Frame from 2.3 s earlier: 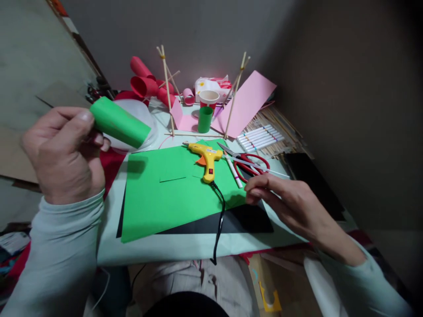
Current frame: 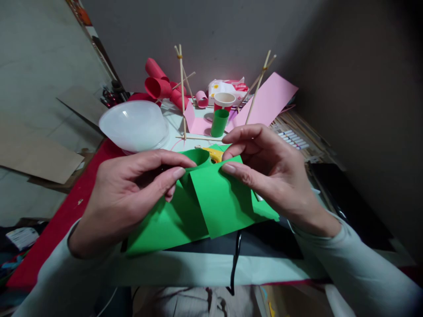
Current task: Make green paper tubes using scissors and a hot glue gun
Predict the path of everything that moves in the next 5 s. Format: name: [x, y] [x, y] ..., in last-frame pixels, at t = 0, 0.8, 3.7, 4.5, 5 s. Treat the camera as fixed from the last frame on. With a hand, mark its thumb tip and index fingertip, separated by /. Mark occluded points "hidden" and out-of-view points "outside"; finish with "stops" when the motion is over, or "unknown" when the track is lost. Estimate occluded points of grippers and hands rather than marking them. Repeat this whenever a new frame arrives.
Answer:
green paper tube: [194, 162] [193, 160] [207, 172] [202, 164] [204, 167]
small green paper rectangle: [222, 195] [225, 193] [224, 203] [204, 181] [197, 187]
left hand: [185, 168]/[194, 166] [190, 180]/[195, 184] [187, 187]/[197, 189] [184, 166]/[198, 171] [191, 164]/[197, 167]
right hand: [218, 173]/[227, 144] [221, 177]/[236, 140] [241, 195]/[234, 184] [224, 170]/[225, 175] [217, 175]/[223, 176]

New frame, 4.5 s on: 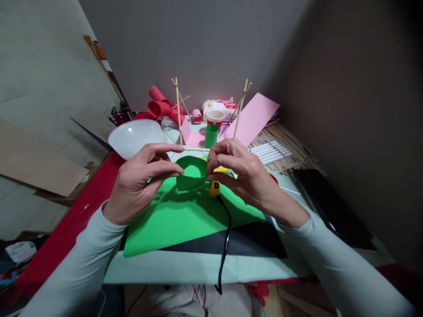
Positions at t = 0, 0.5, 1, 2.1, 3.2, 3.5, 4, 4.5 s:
green paper tube: [190, 169] [193, 173] [183, 172] [171, 162] [163, 164] stops
small green paper rectangle: [192, 183] [186, 190] [183, 197] [188, 187] [186, 182] [183, 184] [181, 187] [168, 194]
left hand: [174, 170]/[185, 174] [181, 169]/[185, 171] [169, 168]/[175, 173] [153, 152]/[154, 157] [169, 164]/[169, 162] [143, 149]/[148, 147] [150, 175]/[153, 174] [173, 193]/[167, 184]
right hand: [208, 174]/[208, 177] [203, 178]/[208, 179] [189, 180]/[192, 183] [191, 181]/[188, 179] [188, 186]/[189, 179] [188, 193]/[186, 181] [182, 195]/[181, 184] [179, 187]/[180, 184]

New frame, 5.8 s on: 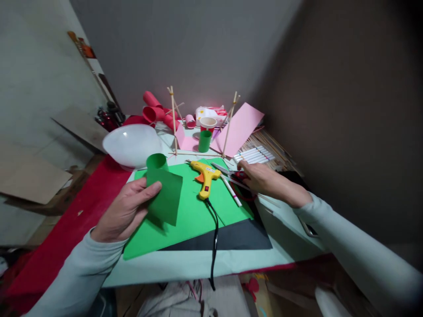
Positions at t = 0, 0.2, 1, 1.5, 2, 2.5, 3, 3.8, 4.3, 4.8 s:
small green paper rectangle: [165, 195] [163, 201] [162, 206] [165, 212] [165, 212] [168, 212] [169, 214] [170, 215] [169, 218] [166, 220]
red-handled scissors: [237, 176] [264, 138] [226, 208] [225, 213] [225, 214] [225, 211] [224, 211] [224, 210] [222, 212] [221, 214]
left hand: [167, 183]/[169, 183] [164, 186]/[165, 189] [166, 186]/[169, 182] [176, 194]/[178, 186] [171, 193]/[174, 185] [177, 192]/[178, 186] [178, 194]/[179, 188] [178, 195]/[181, 190] [176, 191]/[179, 195] [176, 192]/[180, 195]
right hand: [236, 178]/[238, 173] [274, 143]/[266, 131] [206, 220]/[211, 205] [206, 227]/[211, 210] [209, 225]/[209, 208] [210, 212]/[214, 211] [210, 211]/[208, 207] [211, 214]/[211, 214] [210, 213]/[217, 218] [205, 219]/[211, 217]

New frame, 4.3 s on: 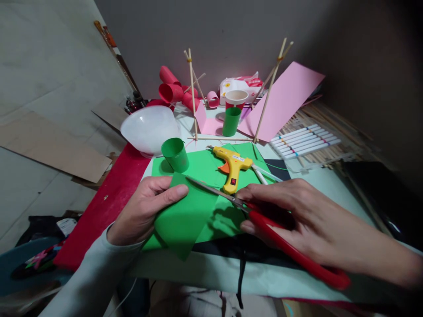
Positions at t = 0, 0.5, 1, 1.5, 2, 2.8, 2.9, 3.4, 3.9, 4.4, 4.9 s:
small green paper rectangle: [186, 216] [184, 218] [191, 224] [191, 229] [190, 228] [188, 224] stops
red-handled scissors: [259, 220] [258, 222] [256, 223] [254, 223] [253, 221] [260, 210] [262, 210] [296, 189] [295, 163] [297, 166] [284, 165]
left hand: [194, 187]/[198, 191] [194, 188]/[200, 191] [202, 196]/[197, 212] [205, 197]/[194, 214] [207, 198]/[209, 203] [214, 194]/[216, 185] [212, 191]/[210, 188] [200, 180]/[199, 180] [213, 185]/[211, 188] [220, 194]/[216, 197] [217, 170]/[212, 167]
right hand: [241, 220]/[251, 227] [233, 228]/[241, 224] [229, 233]/[239, 226] [229, 226]/[239, 225] [231, 222]/[238, 223] [240, 233]/[236, 223] [249, 223]/[237, 223] [270, 191]/[270, 182] [296, 168]/[294, 163] [301, 169]/[299, 166] [294, 170]/[290, 166]

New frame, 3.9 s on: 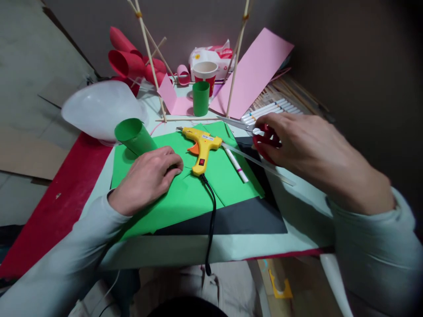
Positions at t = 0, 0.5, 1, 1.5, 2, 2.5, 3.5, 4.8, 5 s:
green paper tube: [135, 137] [135, 137] [135, 137] [135, 137] [135, 137] [135, 137] [149, 169] [150, 191] [149, 191]
red-handled scissors: [259, 137] [262, 141] [251, 140] [252, 135] [263, 144] stops
thin green paper strip: hidden hidden [166, 155] [145, 138] [130, 149] [156, 156] [146, 179] [145, 169] [146, 170]
left hand: [181, 167]/[181, 171] [188, 176]/[185, 180] [173, 149]/[169, 146] [148, 133]/[146, 135] [131, 140]/[125, 137] [115, 137]/[117, 123] [141, 174]/[139, 168] [137, 170]/[142, 171] [136, 169]/[143, 172]
right hand: [260, 142]/[259, 137] [266, 143]/[265, 141] [259, 144]/[257, 141] [242, 140]/[242, 134] [127, 158]/[134, 151] [155, 153]/[164, 162] [153, 170]/[159, 181] [154, 160]/[162, 168] [156, 163]/[161, 171]

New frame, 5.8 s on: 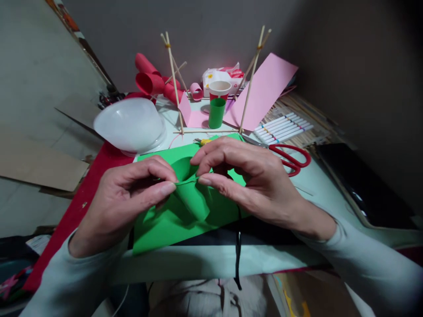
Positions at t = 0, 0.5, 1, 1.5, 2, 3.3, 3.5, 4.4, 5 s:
green paper tube: [190, 190] [200, 198] [195, 218] [187, 231] [187, 225] [191, 194] [191, 194] [192, 218] [198, 208]
thin green paper strip: [187, 181] [187, 185] [188, 197] [185, 197] [187, 198] [194, 186] [198, 185] [193, 186] [194, 186]
left hand: [177, 182]/[175, 190] [164, 192]/[167, 197] [170, 199]/[173, 203] [167, 194]/[170, 195] [166, 196]/[163, 192] [193, 189]/[195, 173] [194, 183]/[199, 185] [177, 182]/[177, 192] [182, 184]/[182, 193]
right hand: [199, 181]/[201, 180] [206, 177]/[213, 180] [203, 188]/[210, 188] [202, 202]/[212, 198] [202, 198]/[216, 197] [206, 191]/[212, 181] [205, 189]/[209, 183] [203, 190]/[201, 191] [206, 187]/[209, 194]

